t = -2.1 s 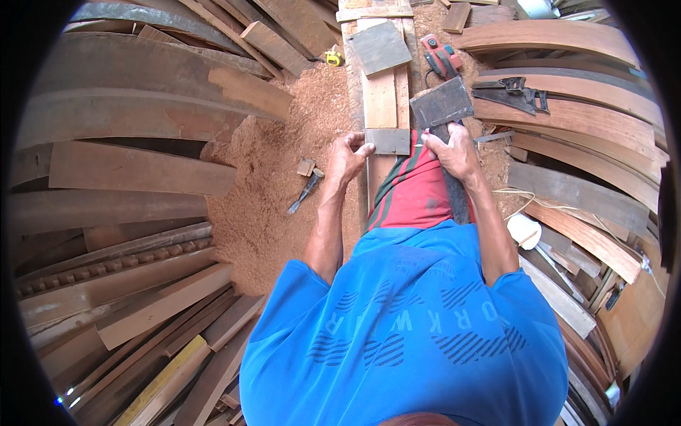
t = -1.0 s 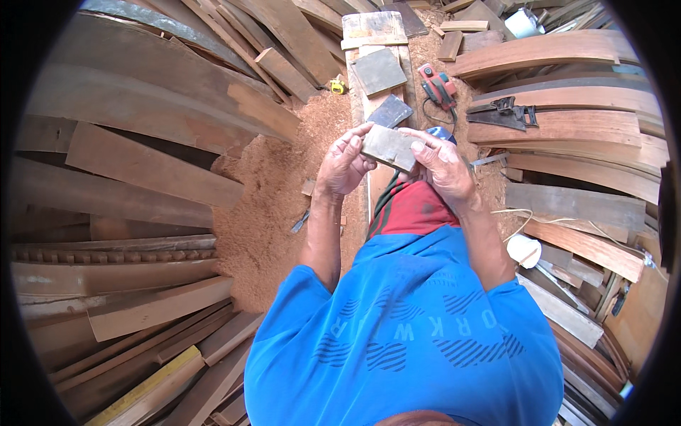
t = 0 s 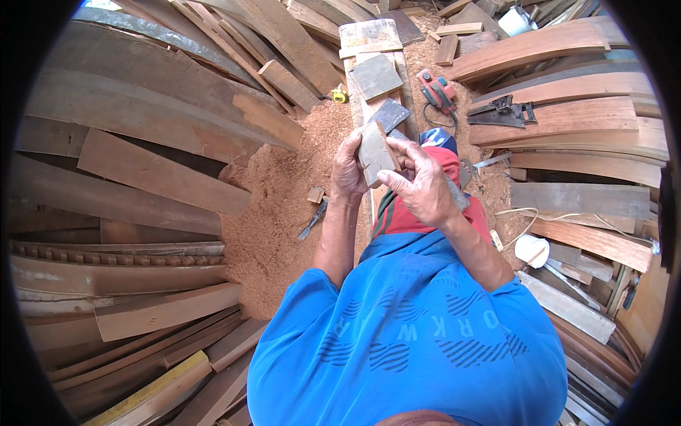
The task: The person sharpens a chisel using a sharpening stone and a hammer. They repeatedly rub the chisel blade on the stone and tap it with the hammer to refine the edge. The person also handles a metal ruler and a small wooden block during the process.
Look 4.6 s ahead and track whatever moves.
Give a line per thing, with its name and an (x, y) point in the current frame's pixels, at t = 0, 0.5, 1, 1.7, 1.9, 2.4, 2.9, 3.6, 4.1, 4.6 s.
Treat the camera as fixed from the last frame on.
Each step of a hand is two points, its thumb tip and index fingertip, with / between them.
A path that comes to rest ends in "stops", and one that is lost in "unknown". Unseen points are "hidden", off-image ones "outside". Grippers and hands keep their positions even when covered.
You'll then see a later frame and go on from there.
small grey-brown wooden block: (376, 153) (377, 147) (382, 147) (360, 180) (379, 192) (339, 180) (384, 170) (376, 169) (378, 159) (376, 156)
dark square-headed hammer: (392, 119) (392, 119) (392, 119) (400, 138) stops
left hand: (350, 131)/(377, 127) (358, 137)/(377, 129) (360, 140)/(373, 132) (345, 178)/(347, 170) (367, 175)/(373, 172) (329, 165)/(333, 166) (366, 160)/(368, 150) (369, 169)/(370, 154) (367, 165)/(358, 153) (363, 162)/(358, 150)
right hand: (381, 174)/(389, 145) (382, 164)/(390, 151) (389, 159)/(395, 145) (413, 159)/(418, 136) (416, 160)/(416, 133) (418, 161)/(423, 136) (401, 164)/(399, 149) (396, 173)/(399, 157) stops

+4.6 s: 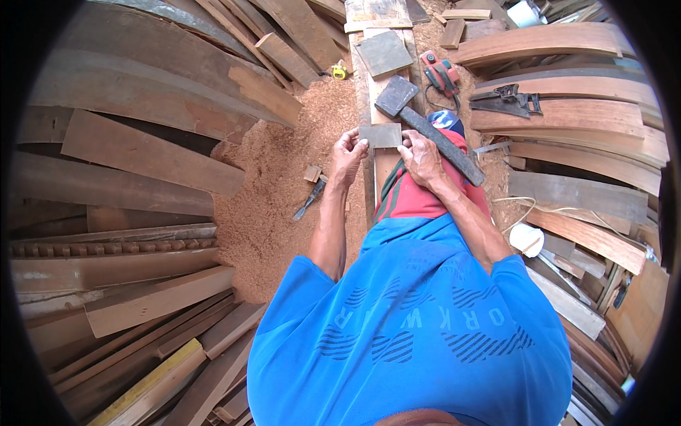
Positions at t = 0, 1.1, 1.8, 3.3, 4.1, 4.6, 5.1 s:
small grey-brown wooden block: (380, 135) (387, 138) (389, 135) (388, 140) (378, 140) (389, 143) (393, 146)
left hand: (366, 141)/(361, 128) (375, 139)/(369, 131) (376, 134)/(371, 134) (375, 138)/(372, 133) (361, 137)/(365, 130) (372, 148)/(373, 141) (377, 145)/(377, 141)
right hand: (401, 149)/(405, 135) (406, 150)/(411, 131) (420, 132)/(425, 113) (424, 146)/(430, 130) (416, 122)/(420, 104) (395, 143)/(397, 136) (412, 131)/(420, 108)

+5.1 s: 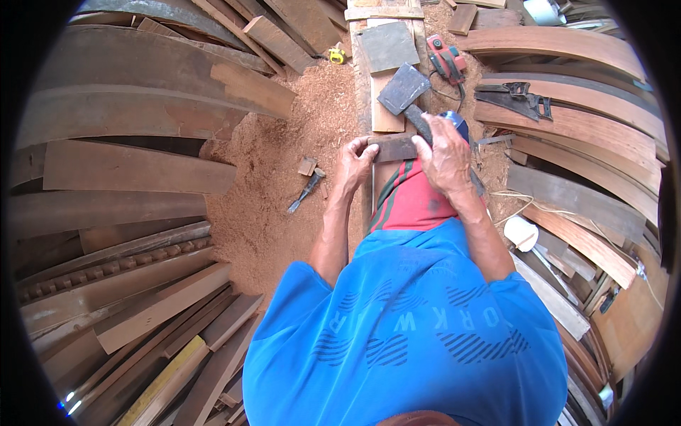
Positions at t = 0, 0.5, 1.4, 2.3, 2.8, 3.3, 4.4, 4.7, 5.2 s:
small grey-brown wooden block: (394, 148) (392, 143) (396, 131) (392, 135) (392, 137) (389, 135) (394, 140) (393, 146) (392, 149)
dark square-headed hammer: (415, 114) (417, 114) (415, 154) (414, 115) (424, 132) (418, 143) (436, 129) (442, 137) (424, 116)
right hand: (417, 141)/(427, 115) (425, 142)/(432, 121) (430, 170)/(435, 158) (412, 134)/(426, 122) (433, 153)/(439, 133) (429, 161)/(434, 145) (435, 155)/(441, 140) (438, 161)/(442, 154) (422, 139)/(430, 137)

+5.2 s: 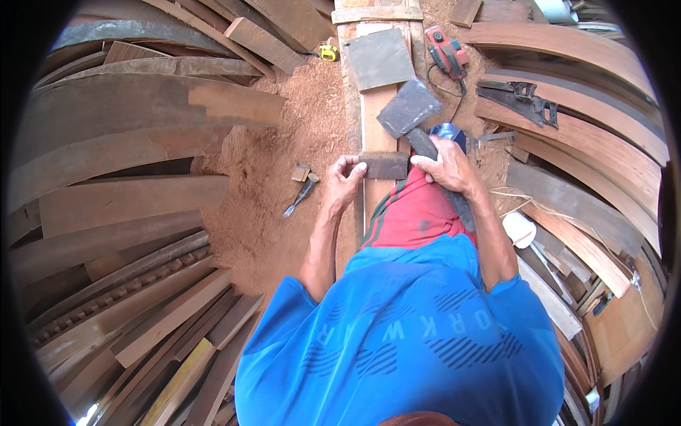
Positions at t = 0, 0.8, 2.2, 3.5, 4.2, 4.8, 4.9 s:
small grey-brown wooden block: (384, 166) (332, 142) (388, 159) (385, 152) (384, 165) stops
left hand: (364, 166)/(362, 163) (310, 159)/(309, 148) (365, 165)/(361, 147) (366, 153)/(363, 153) (366, 168)/(364, 165) stops
right hand: (415, 160)/(424, 155) (436, 144)/(447, 123) (407, 167)/(412, 157) (399, 160)/(413, 157) (400, 172)/(414, 170) stops

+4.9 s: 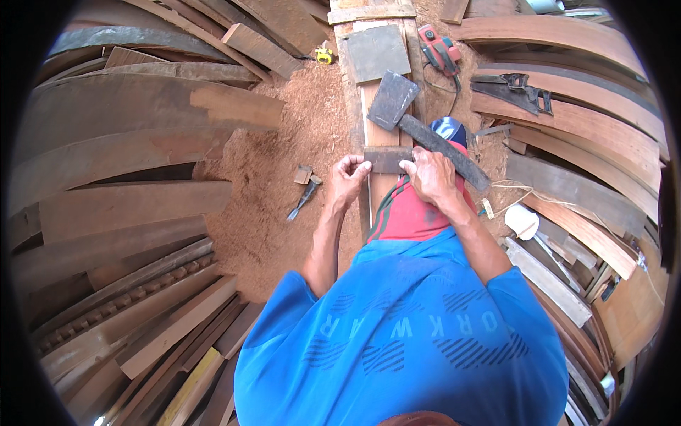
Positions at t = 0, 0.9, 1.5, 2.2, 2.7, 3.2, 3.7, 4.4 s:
small grey-brown wooden block: (387, 161) (387, 145) (388, 145) (389, 146) (390, 149) (389, 158) stops
left hand: (369, 164)/(367, 162) (368, 144)/(364, 145) (367, 143)/(364, 144) (369, 144)/(366, 148) (369, 152)/(369, 149) (366, 165)/(365, 161) stops
right hand: (404, 163)/(417, 161) (402, 152)/(414, 144) (403, 151)/(416, 148) (406, 152)/(418, 149) (407, 156)/(419, 153) (406, 166)/(418, 162) stops

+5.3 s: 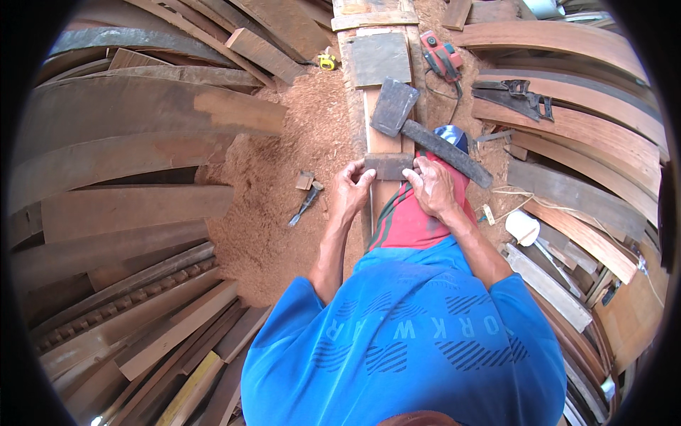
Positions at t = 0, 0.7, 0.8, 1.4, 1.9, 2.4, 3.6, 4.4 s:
small grey-brown wooden block: (388, 167) (388, 167) (388, 167) (387, 167) (387, 156) (388, 160) (387, 159) (357, 175)
dark square-headed hammer: (414, 130) (414, 130) (414, 130) (414, 130) (414, 130) (414, 130) (415, 129) (482, 140)
left hand: (374, 174)/(369, 164) (372, 172)/(369, 164) (372, 172)/(370, 164) (370, 173)/(369, 164) (368, 161)/(368, 153) (370, 163)/(371, 160) (372, 161)/(367, 166) (345, 177)/(341, 172)
right hand: (407, 174)/(417, 172) (407, 172)/(416, 170) (407, 172)/(417, 170) (406, 171)/(416, 169) (408, 162)/(414, 158) (408, 164)/(418, 163) (425, 149)/(434, 126) (476, 150)/(478, 152)

